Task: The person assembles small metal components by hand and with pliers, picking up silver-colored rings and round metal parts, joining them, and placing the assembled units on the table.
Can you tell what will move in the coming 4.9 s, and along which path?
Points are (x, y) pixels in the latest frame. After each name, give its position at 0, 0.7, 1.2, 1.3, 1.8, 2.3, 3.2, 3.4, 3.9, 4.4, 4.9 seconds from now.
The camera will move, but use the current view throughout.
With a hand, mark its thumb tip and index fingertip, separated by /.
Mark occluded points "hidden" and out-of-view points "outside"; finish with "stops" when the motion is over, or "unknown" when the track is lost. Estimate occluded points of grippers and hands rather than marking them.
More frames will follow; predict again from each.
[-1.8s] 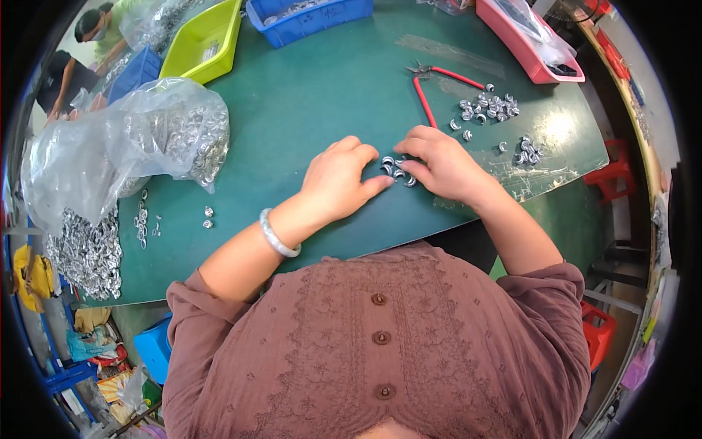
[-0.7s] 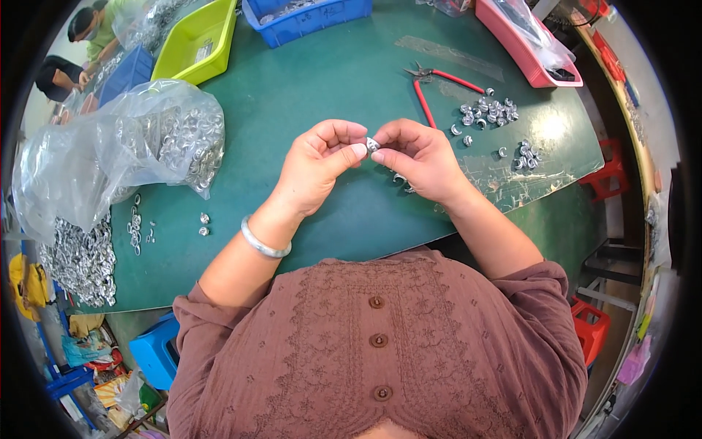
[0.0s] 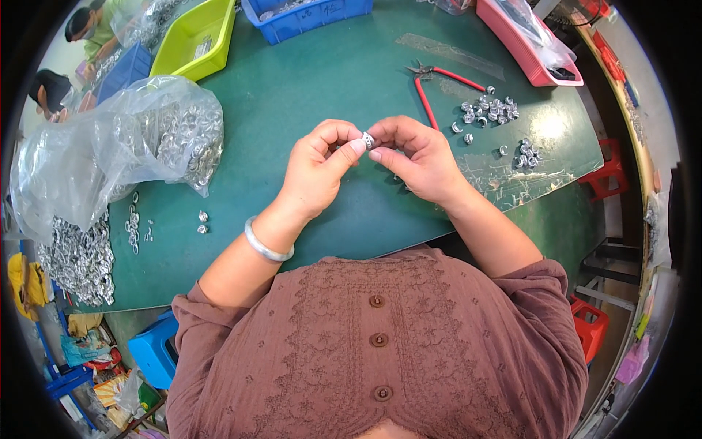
silver curved metal part: (367, 140) (364, 144) (368, 140) (367, 139) (359, 137) (349, 153) (347, 174) (348, 174) (348, 172) (352, 172) hidden
silver curved metal part: (390, 163) (390, 163) (390, 163) (390, 163) (390, 163) (390, 163) (372, 148) (372, 149) (364, 144) (367, 145) (369, 148)
left hand: (360, 145)/(361, 139) (351, 133)/(360, 131) (359, 142)/(369, 131) (360, 140)/(369, 131) (345, 130)/(358, 135) (343, 136)/(355, 134) (359, 138)/(368, 157) (362, 138)/(369, 155) (353, 134)/(366, 153) (362, 143)/(373, 139) (364, 150)/(371, 131)
right hand: (375, 152)/(370, 140) (372, 148)/(366, 139) (376, 142)/(371, 147) (374, 143)/(371, 148) (376, 142)/(371, 148) (401, 154)/(394, 148) (378, 157)/(374, 144) (375, 158)/(373, 143) (375, 153)/(370, 140) (379, 151)/(376, 131) (379, 155)/(382, 137)

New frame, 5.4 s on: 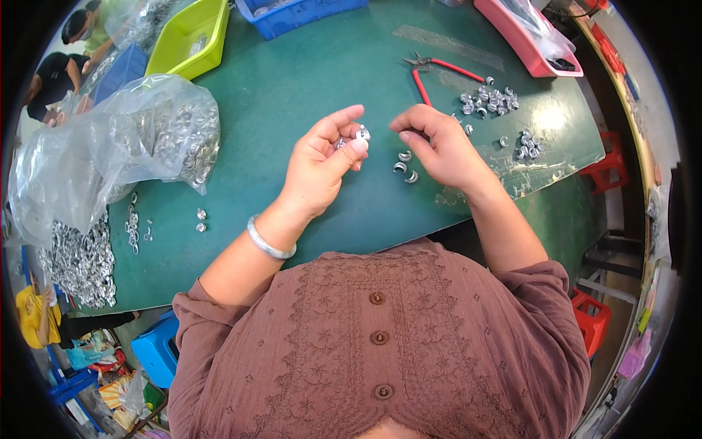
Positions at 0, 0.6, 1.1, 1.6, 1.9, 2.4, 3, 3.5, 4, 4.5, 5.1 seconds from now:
silver curved metal part: (363, 135) hidden hidden (354, 165) (353, 165) hidden hidden hidden hidden hidden hidden
silver curved metal part: (405, 156) (389, 150) (376, 147) (369, 147) (370, 144) (374, 138) (367, 142) (356, 136) hidden hidden hidden
silver curved metal part: (399, 168) (399, 168) (399, 168) (399, 168) (399, 168) (399, 168) (399, 168) (399, 168) (388, 153) (380, 153) (377, 147)
left hand: (362, 141)/(360, 111) (368, 146)/(370, 151) (367, 144)/(371, 152) (359, 139)/(369, 152) (359, 137)/(372, 157) (371, 158)/(373, 125) (372, 150)/(375, 135) (357, 141)/(370, 137) (364, 148)/(372, 152) (373, 150)/(382, 161) (377, 159)/(379, 139)
right hand: (405, 136)/(399, 127) (400, 158)/(401, 150) (385, 152)/(379, 127) (381, 154)/(373, 139) (379, 149)/(374, 138) (382, 132)/(373, 135) (376, 129)/(375, 151) (403, 156)/(403, 148) (394, 158)/(388, 149) (388, 158)/(380, 148) (387, 151)/(384, 147)

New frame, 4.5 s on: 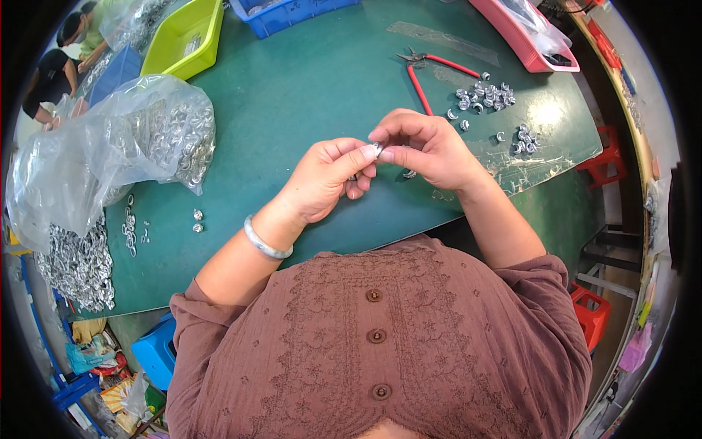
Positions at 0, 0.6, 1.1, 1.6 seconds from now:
left hand: (369, 147)/(378, 158) (373, 155)/(375, 136) (376, 155)/(376, 144) (372, 158)/(373, 138)
right hand: (384, 154)/(376, 144) (383, 148)/(380, 143) (384, 152)/(384, 148) (419, 183)/(410, 162)

